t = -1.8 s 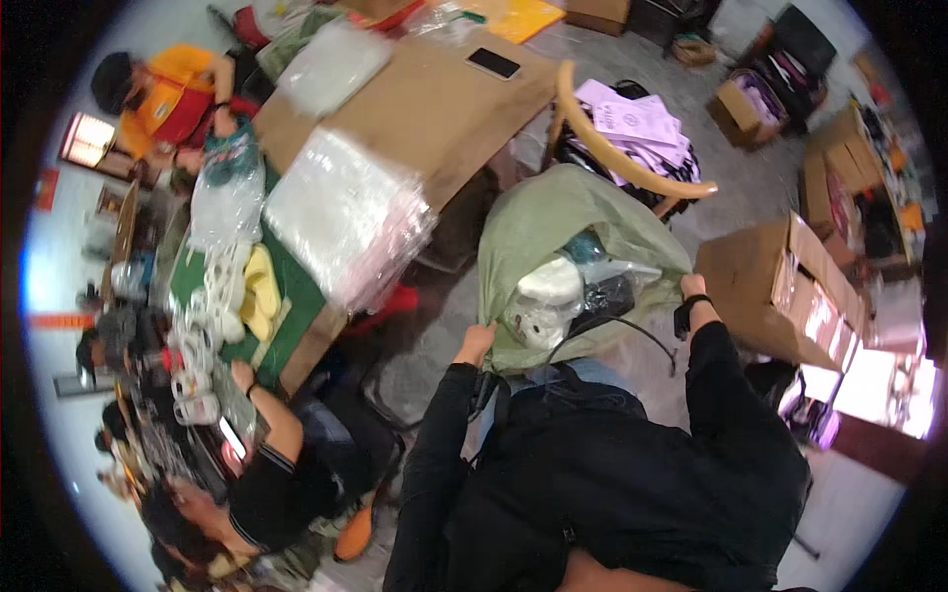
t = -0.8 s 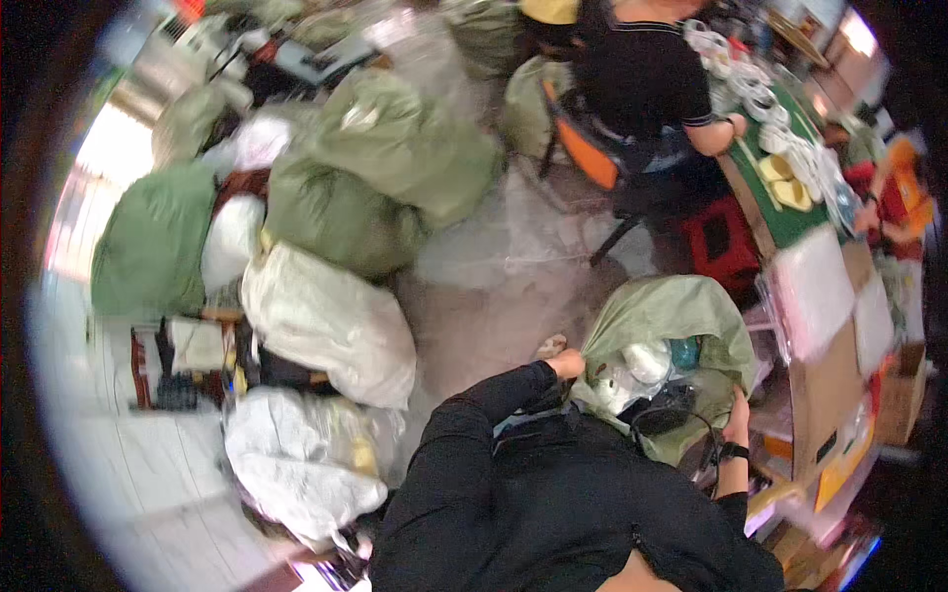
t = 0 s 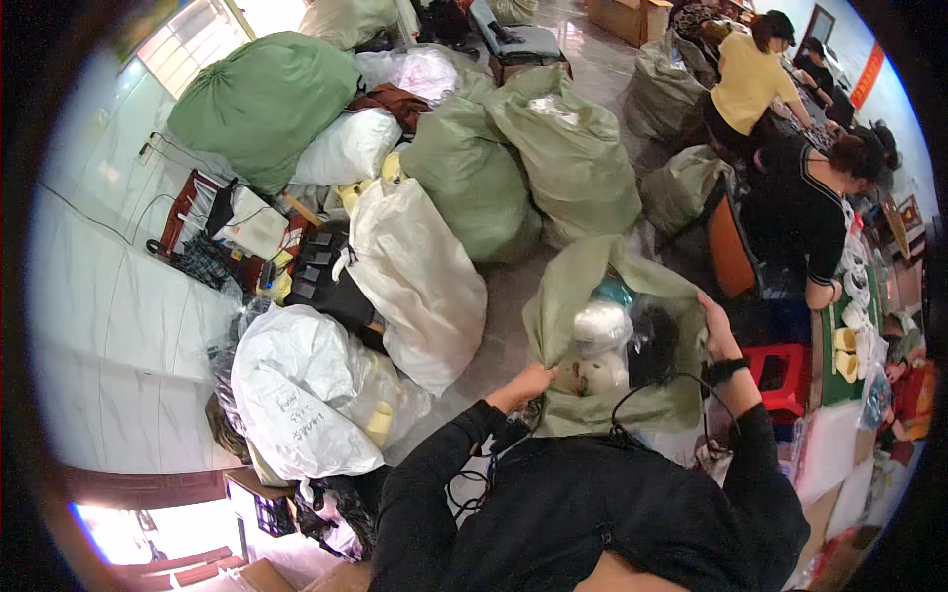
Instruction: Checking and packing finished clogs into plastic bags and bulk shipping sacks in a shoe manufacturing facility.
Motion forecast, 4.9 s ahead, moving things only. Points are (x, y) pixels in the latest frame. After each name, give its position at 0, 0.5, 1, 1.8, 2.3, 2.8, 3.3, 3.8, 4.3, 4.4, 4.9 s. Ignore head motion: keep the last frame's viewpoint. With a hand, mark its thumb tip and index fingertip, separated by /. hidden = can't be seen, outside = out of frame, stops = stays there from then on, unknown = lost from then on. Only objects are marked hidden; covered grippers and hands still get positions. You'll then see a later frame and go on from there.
green woven sack filled with bagged clogs: (615, 337) (474, 247) (493, 246) (477, 259) stops
left hand: (559, 369)/(548, 378) (483, 278)/(494, 289) (455, 281)/(451, 275) (442, 219)/(461, 240) (498, 206)/(481, 210) (646, 338)/(644, 339) (655, 366)/(651, 364) (596, 274)/(593, 282) (564, 246)/(563, 255) (565, 249)/(564, 257) (546, 309)/(537, 316)
right hand: (699, 292)/(686, 291) (494, 166)/(488, 162) (583, 218)/(586, 226) (619, 257)/(619, 255) (627, 310)/(631, 316) (670, 398)/(670, 400) (687, 416)/(688, 416) (664, 335)/(663, 336) (649, 279)/(649, 283) (652, 279)/(654, 283) (668, 277)/(672, 278)

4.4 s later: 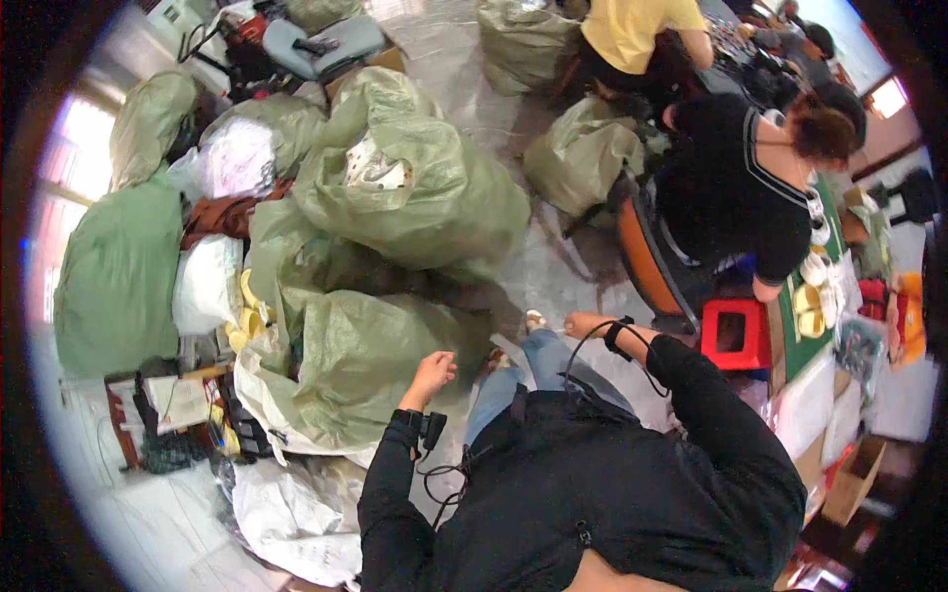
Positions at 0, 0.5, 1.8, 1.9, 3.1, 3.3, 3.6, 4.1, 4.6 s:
left hand: (451, 355)/(455, 356) (462, 396)/(456, 400) (608, 414)/(602, 410) (614, 421)/(608, 416) (583, 502)/(580, 499) (565, 507)/(564, 505) (494, 479)/(484, 472) (367, 416)/(343, 419) (351, 420)/(337, 417)
right hand: (565, 335)/(569, 331) (587, 303)/(592, 302) (666, 445)/(668, 440) (669, 446)/(671, 441) (670, 372)/(670, 369) (661, 379)/(661, 373) (642, 387)/(641, 378) (426, 327)/(435, 294) (372, 317)/(385, 315)

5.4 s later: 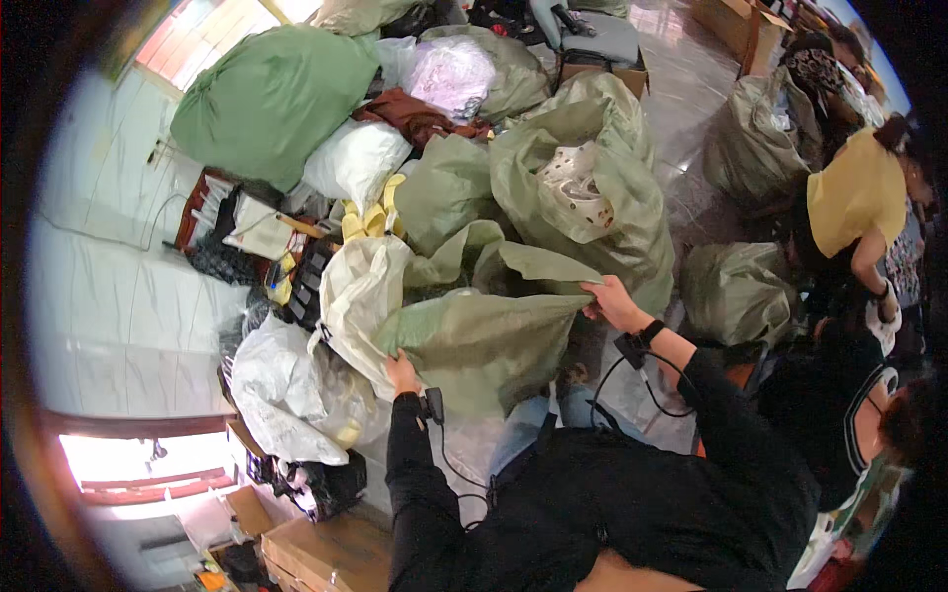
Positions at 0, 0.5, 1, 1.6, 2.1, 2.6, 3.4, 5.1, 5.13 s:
green woven sack filled with bagged clogs: (481, 329) (500, 523) stops
empty grey-green woven sack: hidden hidden (623, 560) (623, 560) (623, 560) (613, 559) hidden outside outside
left hand: (402, 343)/(400, 341) (432, 230)/(409, 206) (679, 414)/(708, 412) (691, 591)/outside (700, 572)/(704, 578) (667, 511)/(669, 509) (645, 485)/(648, 482) outside outside
right hand: (586, 281)/(580, 288) (494, 326)/(498, 299) (559, 398)/(560, 377) (647, 545)/(666, 526) (559, 575)/(555, 574) (603, 559)/(613, 562) (650, 523)/(652, 523) outside outside

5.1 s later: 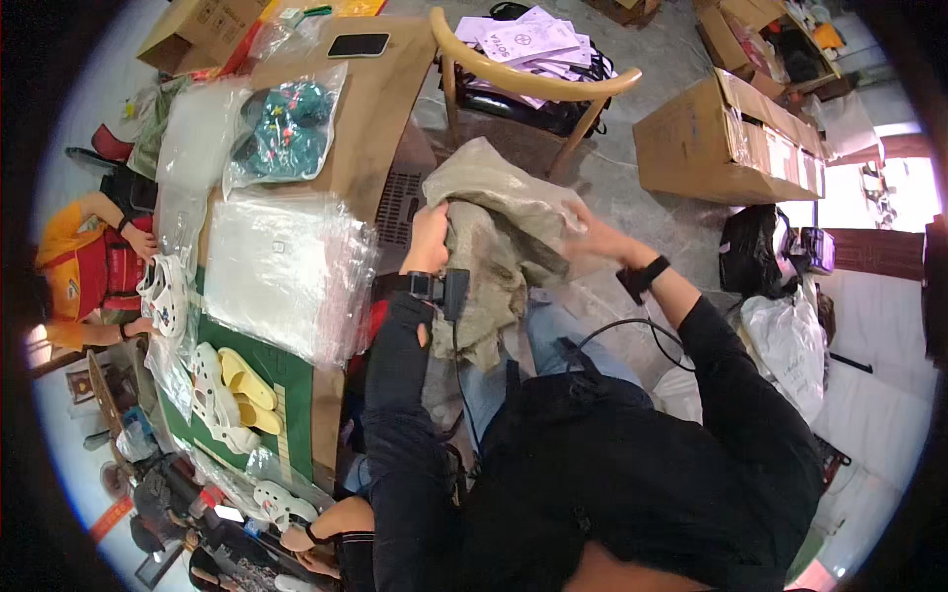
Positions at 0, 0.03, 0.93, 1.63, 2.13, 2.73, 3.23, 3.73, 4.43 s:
empty grey-green woven sack: (492, 244) (494, 243) (481, 204) (454, 293) (465, 316) (528, 236) (523, 183) (535, 177) (500, 297)
left hand: (443, 206)/(453, 201) (442, 198)/(452, 195) (481, 248)/(447, 241) (374, 364)/(365, 347) (357, 390)/(358, 368) (444, 343)/(438, 341) (431, 315)/(417, 298) (497, 276)/(478, 268) (437, 337)/(421, 321)
right hand: (552, 243)/(555, 197) (551, 263)/(553, 213) (477, 209)/(465, 208) (523, 210)/(511, 197) (525, 224)/(516, 233) (566, 119)/(559, 128) (566, 21)/(550, 24) (544, 81)/(507, 37) (491, 228)/(480, 233)

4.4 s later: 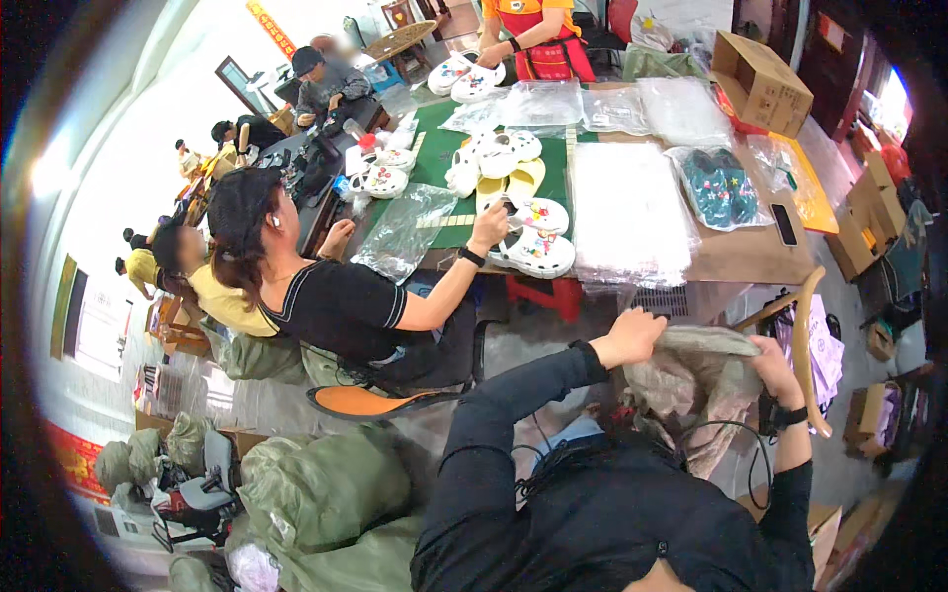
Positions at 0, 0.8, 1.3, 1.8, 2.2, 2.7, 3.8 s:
empty grey-green woven sack: (693, 382) (763, 362) (829, 300) (792, 280) (798, 277) hidden (773, 309)
left hand: (647, 345)/(656, 331) (694, 308)/(704, 303) (762, 249)/(772, 235) (758, 270)/(763, 263) (766, 322)/(770, 302) (768, 320)/(766, 312) (718, 333)/(730, 314)
right hand: (742, 356)/(737, 350) (777, 396)/(780, 401) (850, 299)/(852, 294) (807, 291)/(802, 281) (802, 312)/(795, 307) (799, 311)/(791, 311) (784, 349)/(791, 343)

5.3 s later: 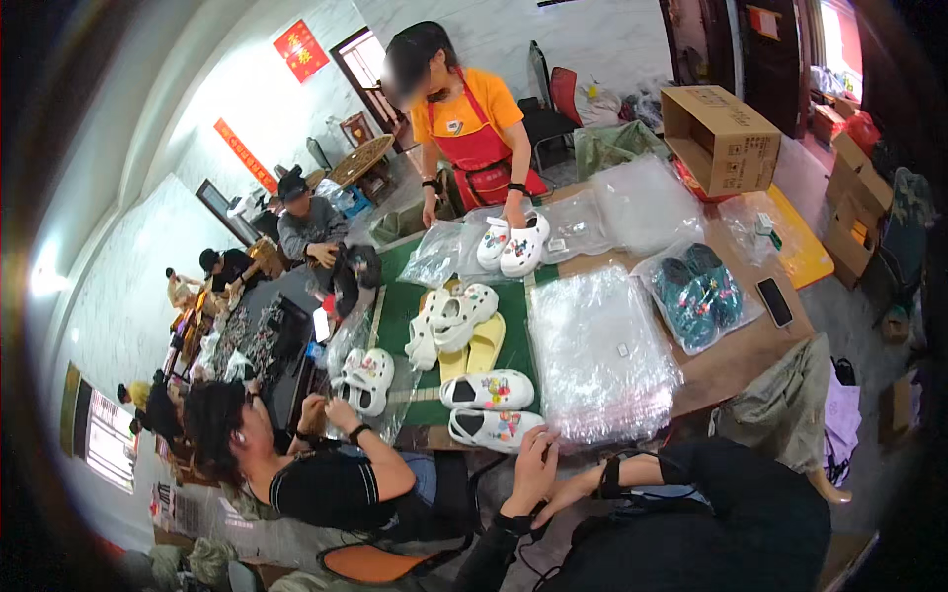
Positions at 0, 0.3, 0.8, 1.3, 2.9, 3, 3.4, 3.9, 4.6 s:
white clog with colorful charms: (495, 431) (495, 431) (500, 433) (506, 429) (458, 403) stops
white clog with colorful charms: (487, 391) (487, 391) (487, 391) (479, 386) (495, 370) stops
left hand: (555, 446)/(557, 433) (549, 407)/(548, 393) (512, 437)/(485, 417) (518, 440)/(518, 419) (450, 293)/(453, 290) (448, 292)/(450, 290) (443, 297)/(441, 287) (483, 312)/(488, 301) (615, 381)/(628, 376)
right hand: (536, 527)/(516, 517) (538, 473)/(521, 463) (560, 414)/(551, 406) (509, 398)/(502, 392) (431, 386)/(436, 365) (428, 382)/(432, 364) (430, 379)/(433, 374) (459, 384)/(461, 369) (698, 451)/(713, 446)

